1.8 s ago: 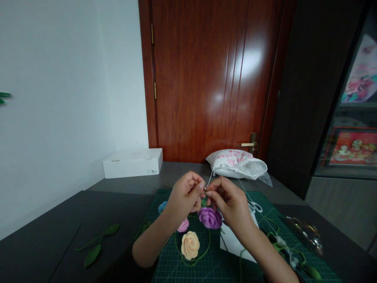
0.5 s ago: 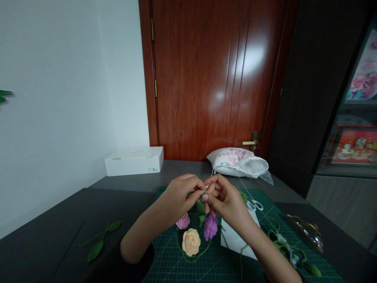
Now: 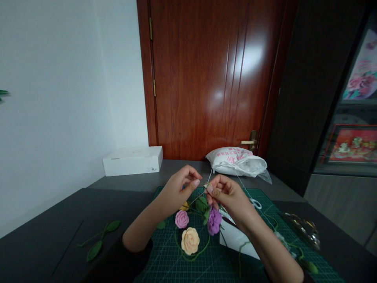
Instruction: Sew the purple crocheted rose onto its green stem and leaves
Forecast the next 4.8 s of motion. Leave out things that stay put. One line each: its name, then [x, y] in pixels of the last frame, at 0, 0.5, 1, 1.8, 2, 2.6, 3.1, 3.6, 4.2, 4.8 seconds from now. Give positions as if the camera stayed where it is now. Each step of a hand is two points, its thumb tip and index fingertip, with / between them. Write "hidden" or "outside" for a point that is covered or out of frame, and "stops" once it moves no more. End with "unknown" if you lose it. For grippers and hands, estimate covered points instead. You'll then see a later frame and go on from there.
purple crocheted rose with green stem: [214, 221] [219, 204] [202, 195] [194, 192] [194, 192] [192, 194] [191, 194] [198, 190] [195, 179] [192, 175]
sewing needle with green yarn: [206, 187] [219, 175] [208, 178] [212, 182] [213, 182] [211, 188] [210, 189] [208, 184] [204, 171] [205, 173]
left hand: [199, 181]/[201, 181] [191, 193]/[197, 176] [213, 185]/[212, 178] [207, 183]/[203, 189] [206, 183]/[202, 189] [207, 188]/[202, 193] [206, 189]/[200, 193] [203, 188]/[206, 179] [198, 190]/[195, 179] [199, 184]/[190, 174]
right hand: [207, 187]/[211, 190] [226, 172]/[228, 175] [219, 177]/[221, 181] [220, 176]/[220, 179] [226, 172]/[224, 174] [215, 179]/[220, 193] [221, 179]/[221, 174] [212, 184]/[212, 189] [216, 176]/[214, 181] [211, 170]/[209, 173]

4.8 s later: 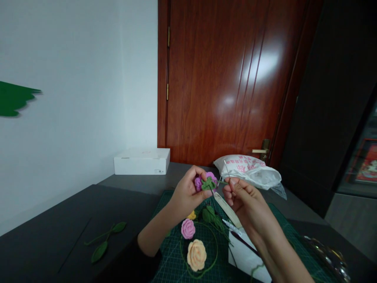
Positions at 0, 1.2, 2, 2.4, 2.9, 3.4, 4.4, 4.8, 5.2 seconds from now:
purple crocheted rose with green stem: [206, 182] [205, 173] [210, 175] [209, 172] [208, 173] [210, 173] [214, 175] stops
sewing needle with green yarn: [221, 182] [212, 185] [213, 196] [205, 194] [202, 200] [202, 201] [204, 202] [204, 206] [204, 206]
left hand: [214, 193]/[205, 182] [205, 179]/[200, 175] [202, 182]/[203, 184] [200, 182]/[209, 181] [197, 181]/[205, 187] [201, 179]/[209, 183] [199, 179]/[211, 183] [199, 180]/[211, 184] [206, 181]/[206, 180]
right hand: [229, 179]/[225, 182] [219, 191]/[213, 190] [216, 191]/[214, 198] [213, 198]/[212, 208] [212, 200]/[211, 211] [218, 198]/[212, 205] [223, 200]/[213, 203] [223, 202]/[213, 206] [223, 202]/[213, 206]

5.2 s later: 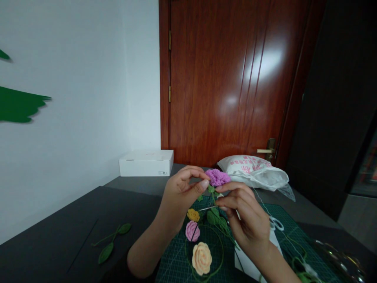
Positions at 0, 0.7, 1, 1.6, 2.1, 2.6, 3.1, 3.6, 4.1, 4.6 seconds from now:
purple crocheted rose with green stem: [217, 178] [213, 177] [212, 175] [213, 180] [210, 177] [203, 171] [208, 215] [207, 234] [209, 237] [212, 239]
sewing needle with green yarn: [207, 208] [206, 210] [206, 211] [205, 209] [206, 201] [211, 190] [218, 226] hidden hidden hidden
small silver glue tube: hidden hidden hidden hidden hidden hidden hidden [241, 231] [239, 230] [231, 226]
white pointed glue cap: hidden hidden hidden hidden hidden hidden hidden [232, 225] [232, 224] [220, 223]
left hand: [209, 183]/[209, 182] [212, 182]/[206, 170] [213, 185]/[203, 173] [213, 187]/[205, 175] [210, 184]/[203, 175] [205, 179]/[196, 170] [210, 223]/[208, 211] [205, 240]/[206, 234] [206, 242]/[207, 235] [210, 233]/[214, 222]
right hand: [227, 205]/[216, 209] [223, 208]/[212, 212] [223, 210]/[212, 212] [221, 210]/[210, 211] [224, 205]/[215, 207] [216, 193]/[216, 201] [220, 218]/[222, 225] [225, 245]/[223, 251] [241, 229]/[236, 226] [228, 223]/[228, 229]

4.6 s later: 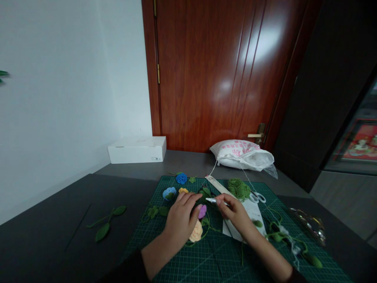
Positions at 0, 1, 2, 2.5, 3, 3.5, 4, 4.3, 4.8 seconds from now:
small silver glue tube: [219, 201] [209, 213] [206, 210] [207, 209] [206, 209] [205, 208] [207, 208] [208, 209] [218, 211]
white pointed glue cap: [210, 200] hidden hidden hidden hidden [194, 207] [195, 204] [194, 206] [197, 217]
left hand: [200, 209]/[204, 199] [203, 210]/[203, 220] [198, 205]/[195, 218] [199, 206]/[198, 215] [198, 205]/[196, 216] [195, 197]/[193, 220] [193, 196]/[195, 215] [194, 200]/[197, 217] [199, 215]/[205, 225]
right hand: [217, 199]/[217, 204] [210, 205]/[208, 218] [210, 209]/[205, 217] [210, 205]/[207, 220] [210, 205]/[205, 219] [210, 207]/[203, 212] [211, 206]/[206, 212] [212, 207]/[205, 213] [217, 210]/[210, 218]

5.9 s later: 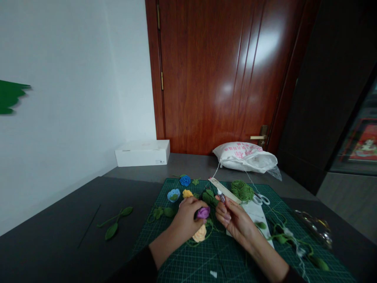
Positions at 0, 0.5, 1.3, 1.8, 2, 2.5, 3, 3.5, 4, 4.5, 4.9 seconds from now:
purple crocheted rose with green stem: [203, 212] [208, 208] [206, 199] [204, 198] [204, 198] [204, 198] [204, 197] [203, 195] [202, 195] [203, 196] [204, 197]
small silver glue tube: [223, 198] [221, 200] [217, 203] [217, 202] [216, 205] [216, 206] [217, 206] [217, 207] [216, 207] stops
left hand: [203, 219]/[209, 209] [205, 216]/[212, 216] [206, 207]/[208, 204] [206, 208]/[205, 203] [205, 209]/[204, 202] [206, 208]/[204, 200] [205, 207]/[202, 200] [203, 206]/[200, 199] [202, 206]/[199, 199] [204, 208]/[202, 199] [205, 209]/[203, 201]
right hand: [223, 199]/[218, 200] [222, 200]/[216, 201] [220, 202]/[213, 204] [221, 200]/[217, 206] [219, 203]/[216, 207] [219, 209]/[214, 206] [220, 210]/[215, 206] [219, 210]/[215, 207] [219, 211]/[214, 206] [218, 213]/[212, 207] [217, 214]/[211, 208]

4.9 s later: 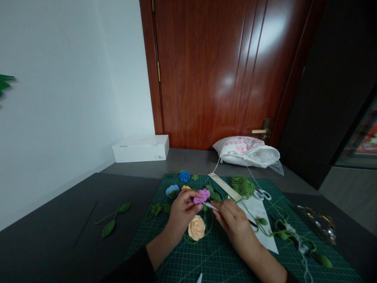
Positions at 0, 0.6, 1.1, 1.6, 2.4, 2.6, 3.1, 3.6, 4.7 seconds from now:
right hand: [216, 213]/[209, 205] [217, 211]/[211, 205] [217, 211]/[211, 205] [220, 209]/[215, 205] [218, 212]/[211, 206] [218, 212]/[212, 207] [217, 211]/[213, 208] [218, 211]/[214, 211] [216, 210]/[214, 213]

